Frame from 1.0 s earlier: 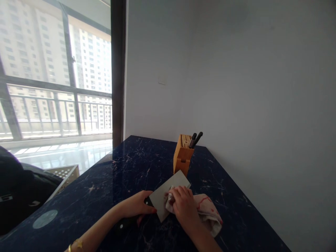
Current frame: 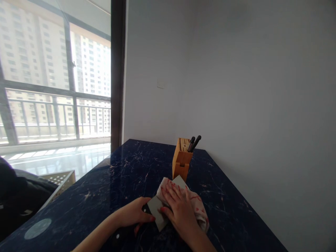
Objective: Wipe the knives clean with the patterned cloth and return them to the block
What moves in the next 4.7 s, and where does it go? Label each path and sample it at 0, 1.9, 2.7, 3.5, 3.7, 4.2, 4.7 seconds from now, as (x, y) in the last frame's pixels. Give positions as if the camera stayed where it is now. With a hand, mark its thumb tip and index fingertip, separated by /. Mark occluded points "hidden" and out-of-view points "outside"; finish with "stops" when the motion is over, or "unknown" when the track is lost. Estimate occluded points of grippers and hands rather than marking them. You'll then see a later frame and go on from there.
white cloth with red pattern: (190, 201) hidden (197, 223) (187, 221) (187, 216) (203, 211) (212, 213)

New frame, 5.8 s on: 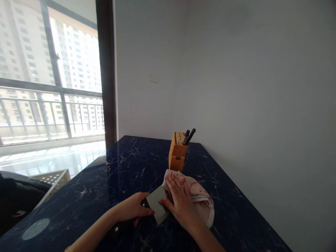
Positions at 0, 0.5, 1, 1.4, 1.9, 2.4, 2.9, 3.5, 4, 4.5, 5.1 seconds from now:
white cloth with red pattern: (194, 194) (199, 191) (216, 207) (207, 211) (209, 209) (195, 205) (187, 199) (199, 195) (198, 200) (204, 204) (212, 204)
right hand: (163, 202)/(164, 182) (172, 191)/(175, 175) (189, 196)/(182, 191) (178, 205)/(168, 205) (183, 197)/(178, 195) (164, 208)/(160, 193) (158, 213)/(156, 191) (171, 192)/(171, 177) (173, 200)/(163, 191) (179, 205)/(171, 201) (185, 191)/(182, 187)

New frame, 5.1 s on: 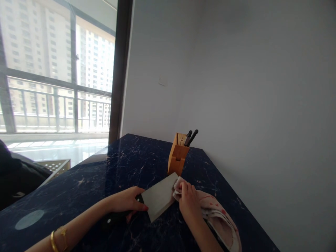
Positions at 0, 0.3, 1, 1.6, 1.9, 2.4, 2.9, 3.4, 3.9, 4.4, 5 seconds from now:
white cloth with red pattern: (210, 211) (210, 209) (187, 203) (203, 204) (209, 212) (196, 216) (188, 210) (189, 209) (188, 209) (189, 210) (194, 211)
left hand: (146, 209)/(147, 206) (146, 208)/(147, 205) (147, 209)/(147, 206) (148, 209)/(147, 206) (148, 209)/(147, 206) (147, 207)/(147, 205) (146, 214)/(156, 195) (145, 214)/(152, 195) (147, 215)/(156, 192) (146, 213)/(153, 194) (139, 211)/(148, 198)
right hand: (182, 193)/(179, 189) (180, 189)/(178, 183) (155, 209)/(149, 194) (177, 190)/(173, 177) (181, 191)/(177, 187) (165, 210)/(155, 200) (156, 210)/(145, 198) (157, 212)/(147, 203) (154, 214)/(146, 198) (156, 213)/(146, 199) (160, 214)/(155, 214)

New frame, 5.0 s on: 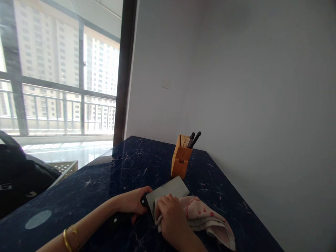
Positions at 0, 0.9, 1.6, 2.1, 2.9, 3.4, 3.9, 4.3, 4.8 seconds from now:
black-handled steel cleaver: (153, 200) (152, 199) (151, 199) (151, 199) (152, 199) (152, 199) (159, 189) (164, 191) (159, 190)
white cloth with red pattern: (198, 214) (193, 210) (192, 209) (192, 210) (192, 209) (195, 213) (199, 213) (201, 212) (204, 211)
left hand: (143, 212)/(152, 199) (147, 212)/(160, 194) (146, 213)/(158, 197) (146, 211)/(158, 197) (144, 212)/(157, 196) (148, 212)/(157, 203) (146, 202)/(151, 196) (146, 197)/(154, 197) (151, 195)/(147, 194)
right hand: (165, 216)/(159, 215) (158, 213)/(146, 199) (160, 218)/(148, 204) (156, 214)/(146, 199) (155, 215)/(146, 200) (162, 208)/(156, 193) (169, 198)/(167, 186) (170, 195)/(169, 186) (175, 190)/(175, 188)

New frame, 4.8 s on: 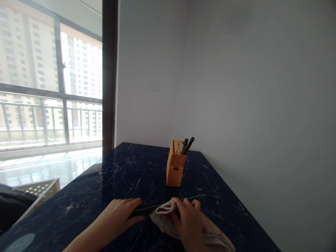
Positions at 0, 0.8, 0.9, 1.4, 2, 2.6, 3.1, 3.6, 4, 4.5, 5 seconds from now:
black-handled steel cleaver: (153, 207) (161, 196) (160, 194) (161, 195) (161, 194) (160, 195) (160, 198) (155, 197) (156, 202) (154, 204) (153, 208)
white cloth with red pattern: (202, 226) (195, 221) (190, 221) (193, 224) (193, 224) (193, 224) (193, 225) (217, 230) (224, 230) (224, 229) (219, 228)
left hand: (144, 216)/(140, 214) (143, 213)/(140, 214) (142, 212)/(140, 213) (144, 214)/(145, 212) (143, 213)/(143, 211) (143, 215)/(145, 210) (143, 214)/(144, 211) (137, 209)/(139, 206) (133, 208)/(139, 203) (135, 222)/(135, 211) (138, 221)/(132, 219)
right hand: (171, 205)/(170, 203) (168, 215)/(165, 198) (161, 224)/(161, 200) (159, 215)/(157, 201) (159, 218)/(156, 202) (161, 214)/(154, 203) (160, 222)/(153, 213) (183, 204)/(181, 199) (196, 194)/(197, 190) (201, 191)/(202, 187) (191, 194)/(192, 188)

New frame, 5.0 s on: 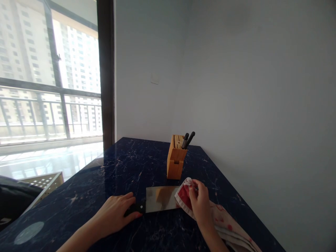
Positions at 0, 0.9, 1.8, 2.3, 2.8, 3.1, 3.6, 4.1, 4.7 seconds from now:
black-handled steel cleaver: (155, 200) (152, 199) (156, 210) (157, 211) (154, 209) stops
white cloth with red pattern: (218, 218) (198, 210) (208, 213) (208, 215) (200, 220) (206, 218) (207, 219) (208, 220) (210, 222)
left hand: (141, 211)/(135, 210) (142, 215)/(137, 212) (146, 227)/(142, 227) (149, 231)/(153, 231) (148, 242)/(145, 234) (146, 244)/(147, 234) (145, 247)/(148, 234) (144, 245)/(147, 235) (145, 243)/(145, 235)
right hand: (191, 186)/(192, 181) (163, 210)/(161, 191) (178, 200)/(170, 190) (177, 198)/(173, 188) (168, 202)/(161, 189) (175, 194)/(169, 182) (178, 194)/(171, 181) (176, 198)/(168, 189) (178, 198)/(170, 188)

